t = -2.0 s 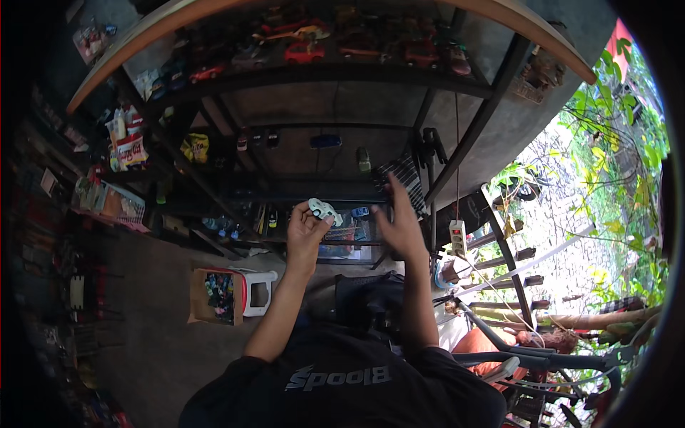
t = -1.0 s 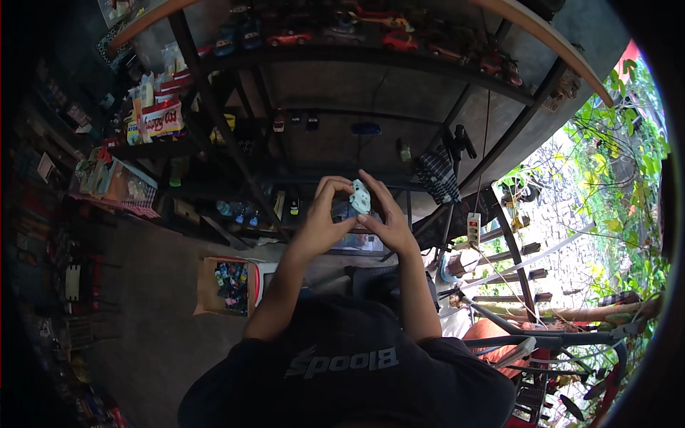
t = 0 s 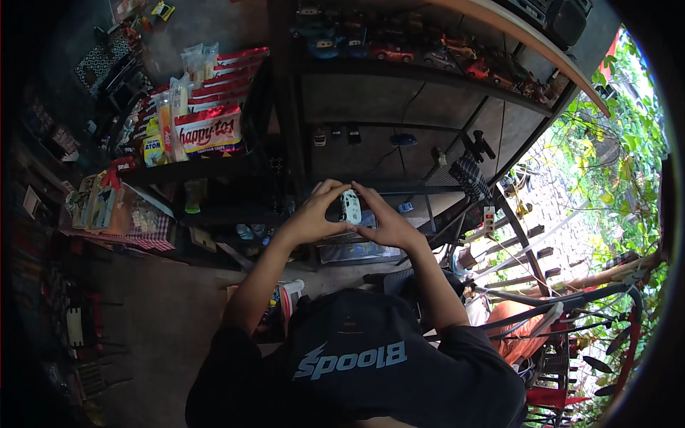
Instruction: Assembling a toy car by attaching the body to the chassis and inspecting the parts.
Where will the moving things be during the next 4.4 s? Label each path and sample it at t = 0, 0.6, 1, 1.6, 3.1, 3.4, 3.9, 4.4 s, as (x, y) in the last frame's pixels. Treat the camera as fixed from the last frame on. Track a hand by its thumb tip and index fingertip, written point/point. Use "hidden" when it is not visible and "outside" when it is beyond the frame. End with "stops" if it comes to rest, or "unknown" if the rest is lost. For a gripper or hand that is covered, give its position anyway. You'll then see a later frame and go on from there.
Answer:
white toy car: (351, 207) (362, 188) (366, 190) (366, 187) (370, 157) (373, 155) (373, 152) (369, 143)
left hand: (348, 229)/(349, 187) (366, 200)/(357, 168) (369, 203)/(359, 174) (366, 201)/(355, 170) (365, 173)/(363, 154) (367, 172)/(368, 157) (376, 186)/(375, 166) (373, 175)/(372, 153)
right hand: (353, 230)/(353, 182) (380, 203)/(384, 171) (376, 211)/(378, 180) (382, 212)/(381, 180) (385, 187)/(388, 163) stops

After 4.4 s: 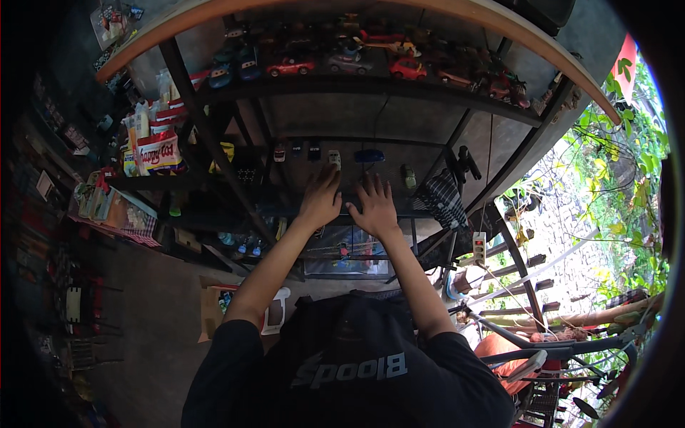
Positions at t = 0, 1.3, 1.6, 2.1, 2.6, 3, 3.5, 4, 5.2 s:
left hand: (336, 194)/(337, 170) (332, 191)/(333, 166) (333, 191)/(334, 166) (334, 186)/(336, 161) (335, 184)/(336, 159) (335, 188)/(335, 164) (339, 189)/(337, 165) (347, 185)/(338, 164) (349, 202)/(346, 180)

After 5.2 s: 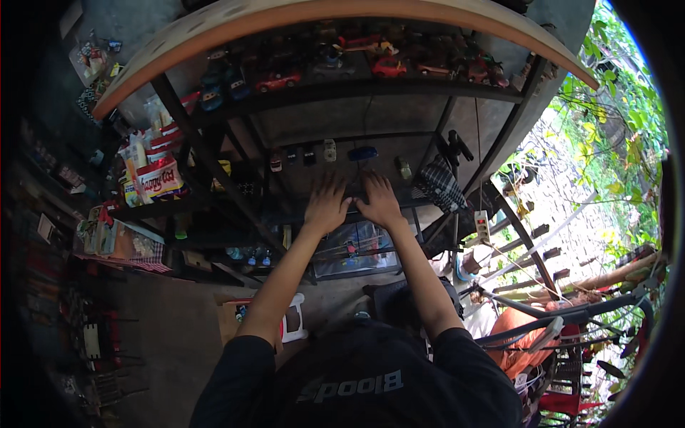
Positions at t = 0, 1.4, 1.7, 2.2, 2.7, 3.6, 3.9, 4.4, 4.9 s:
blue toy car: (363, 153) (350, 190) (366, 195) (403, 198) (407, 209) (345, 220) (284, 232) (245, 259) (232, 266)
dark checkered cloth: (441, 184) (441, 184) (441, 184) (441, 184) (434, 177) (363, 212) (310, 241) (270, 283) (255, 288)
left hand: (348, 196)/(341, 176) (343, 200)/(340, 183) (358, 194)/(358, 186) (392, 189)/(394, 186) (399, 198)/(400, 195) (346, 234)/(332, 206) (291, 251)/(274, 222) (255, 273)/(240, 247) (241, 280)/(227, 256)
right hand: (354, 197)/(361, 168) (360, 194)/(354, 179) (372, 191)/(365, 188) (432, 199)/(451, 167) (438, 193)/(443, 175) (353, 239)/(362, 213) (307, 269)/(310, 243) (270, 307)/(270, 275) (265, 316)/(250, 284)

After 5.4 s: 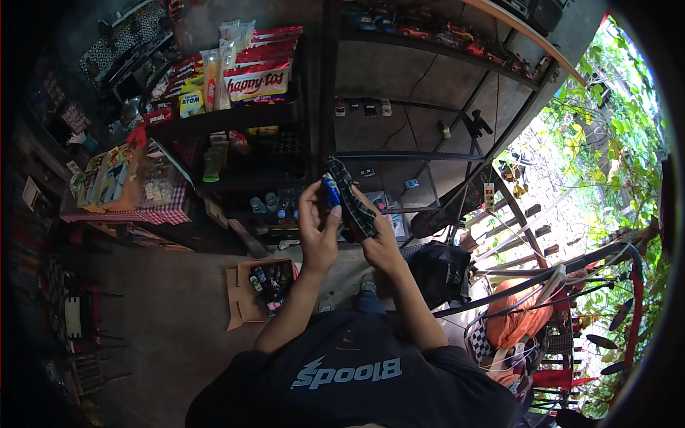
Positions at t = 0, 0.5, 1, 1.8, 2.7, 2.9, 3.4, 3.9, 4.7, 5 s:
blue toy car: (332, 192) (340, 195) hidden hidden hidden hidden hidden (353, 199) (370, 219) (366, 207)
dark checkered cloth: (352, 201) (358, 201) (344, 190) (353, 205) (347, 209) (346, 208) (333, 204) (361, 234) (371, 205) (357, 220)
left hand: (336, 208)/(319, 182) (343, 211)/(330, 187) (346, 218)/(333, 191) (312, 211)/(324, 202) (321, 221)/(328, 211) (319, 223)/(325, 211) (327, 230)/(323, 206) (346, 216)/(341, 190) (369, 228)/(371, 204) (369, 217)/(369, 194)
right hand: (354, 225)/(353, 188) (355, 227)/(354, 190) (338, 236)/(348, 182) (325, 250)/(317, 213) (313, 248)/(314, 209) (315, 244)/(316, 207) (332, 236)/(329, 202) (370, 219)/(355, 201) (411, 210)/(376, 196) (402, 213)/(369, 200)

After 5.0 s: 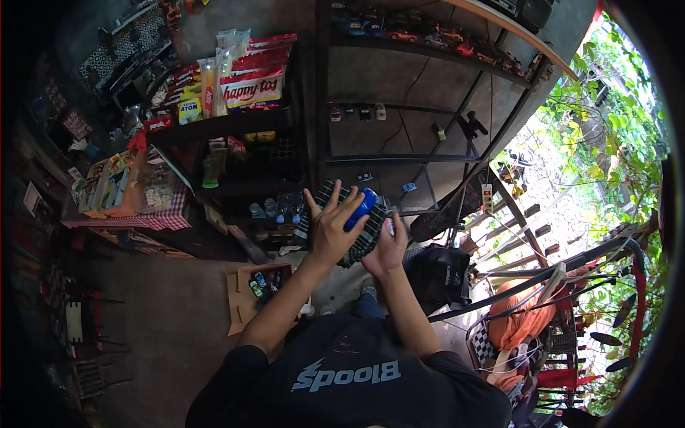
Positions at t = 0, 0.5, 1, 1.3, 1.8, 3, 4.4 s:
blue toy car: (361, 209) (369, 214) (389, 207) (418, 210) (448, 219) (440, 233) (355, 210)
dark checkered cloth: (351, 221) (355, 227) (373, 222) (418, 203) (451, 208) (444, 214) (369, 221)
left hand: (363, 218)/(362, 195) (371, 225)/(372, 197) (389, 218)/(392, 193) (419, 222)/(420, 198) (449, 228)/(450, 206) (441, 243)/(435, 223) (359, 225)/(357, 214)
right hand: (396, 214)/(363, 202) (403, 220)/(369, 207) (418, 212)/(385, 200) (451, 209)/(425, 194) (481, 217)/(458, 201) (449, 224)/(448, 210) (375, 238)/(373, 210)

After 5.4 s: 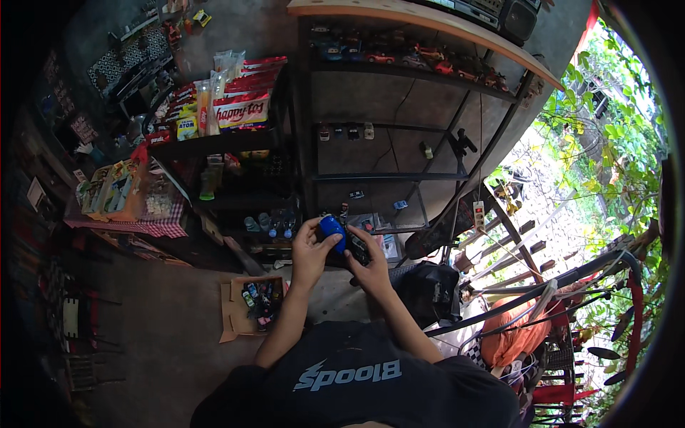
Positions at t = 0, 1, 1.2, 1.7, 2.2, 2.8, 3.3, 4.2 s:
blue toy car: (333, 232) (378, 214) (374, 215) (352, 230) (338, 218) hidden hidden (336, 228)
dark checkered cloth: (353, 244) (391, 216) (386, 216) (365, 222) (353, 228) (353, 227) (354, 226) (346, 229)
left hand: (338, 237)/(326, 217) (379, 226)/(373, 204) (375, 225)/(368, 206) (355, 241)/(348, 222) (343, 225)/(334, 209) (343, 228)/(340, 210) (336, 223)/(331, 205) (337, 240)/(330, 217)
right hand: (347, 252)/(350, 227) (398, 217)/(396, 190) (382, 229)/(384, 194) (358, 245)/(366, 204) (346, 246)/(357, 205) (349, 249)/(354, 209) (352, 245)/(355, 207) (347, 237)/(347, 203)

